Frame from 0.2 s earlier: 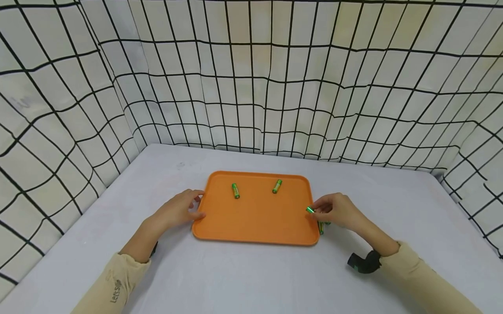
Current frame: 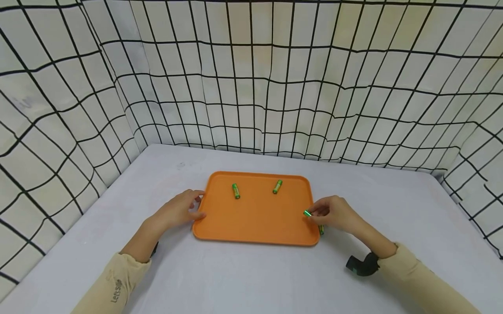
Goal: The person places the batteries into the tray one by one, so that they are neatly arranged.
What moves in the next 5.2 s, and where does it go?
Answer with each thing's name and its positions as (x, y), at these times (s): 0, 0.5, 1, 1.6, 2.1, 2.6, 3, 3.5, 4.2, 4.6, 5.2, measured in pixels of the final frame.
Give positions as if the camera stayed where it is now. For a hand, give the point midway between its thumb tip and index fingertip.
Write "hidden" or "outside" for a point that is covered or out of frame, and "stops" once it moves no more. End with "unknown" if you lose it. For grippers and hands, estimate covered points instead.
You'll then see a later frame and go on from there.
green and gold battery: (310, 215) (300, 224) stops
right hand: (299, 217) (290, 225) (287, 226) (287, 226) (290, 223) (297, 221) (305, 219) (318, 218) (328, 216) stops

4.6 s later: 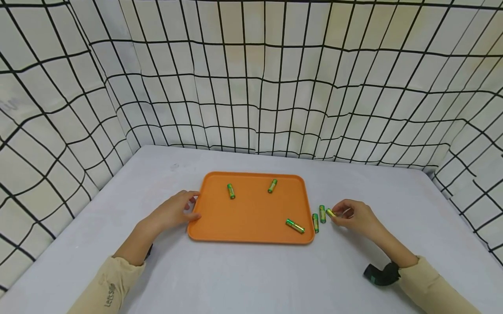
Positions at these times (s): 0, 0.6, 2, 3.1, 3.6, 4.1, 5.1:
green and gold battery: (332, 215) (331, 215) (320, 210) (294, 212) (288, 213) stops
right hand: (322, 215) (322, 216) (311, 211) (285, 214) (280, 214) (278, 214) (285, 210)

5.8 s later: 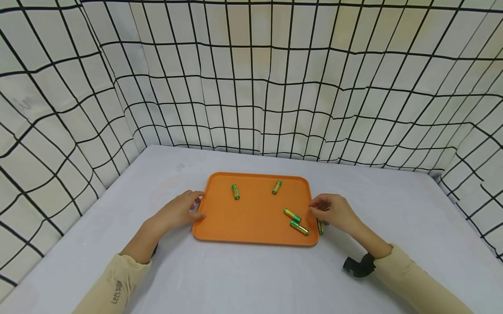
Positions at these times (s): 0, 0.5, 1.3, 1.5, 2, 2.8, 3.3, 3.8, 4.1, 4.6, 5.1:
right hand: (299, 209) (308, 208) (314, 211) (314, 211) (313, 210) (315, 211) (316, 212) (316, 213) (316, 213) (315, 211) (309, 212)

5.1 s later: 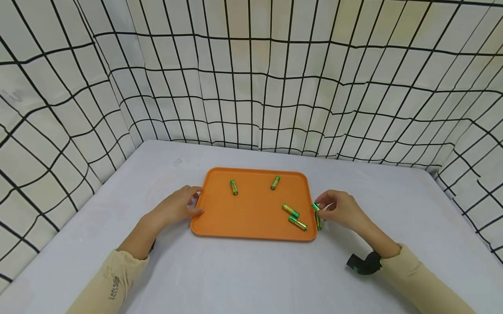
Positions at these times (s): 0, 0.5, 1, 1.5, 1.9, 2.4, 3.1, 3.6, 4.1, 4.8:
green and gold battery: (318, 210) (308, 213) (296, 215) (285, 215) (276, 219) (269, 226) stops
right hand: (307, 208) (297, 212) (286, 214) (274, 214) (265, 218) (258, 226) (259, 228) (263, 227) (275, 225) (292, 223)

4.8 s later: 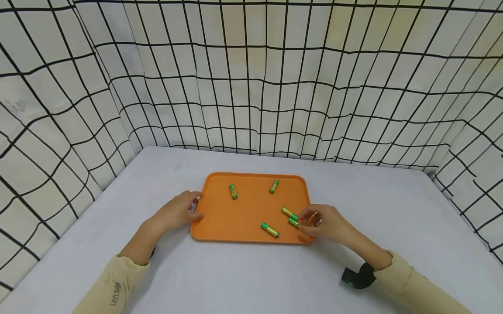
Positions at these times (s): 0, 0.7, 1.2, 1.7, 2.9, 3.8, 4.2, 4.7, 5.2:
right hand: (291, 226) (307, 222) (308, 219) (306, 223) (308, 223) (307, 221) (307, 218) (306, 215) (301, 208)

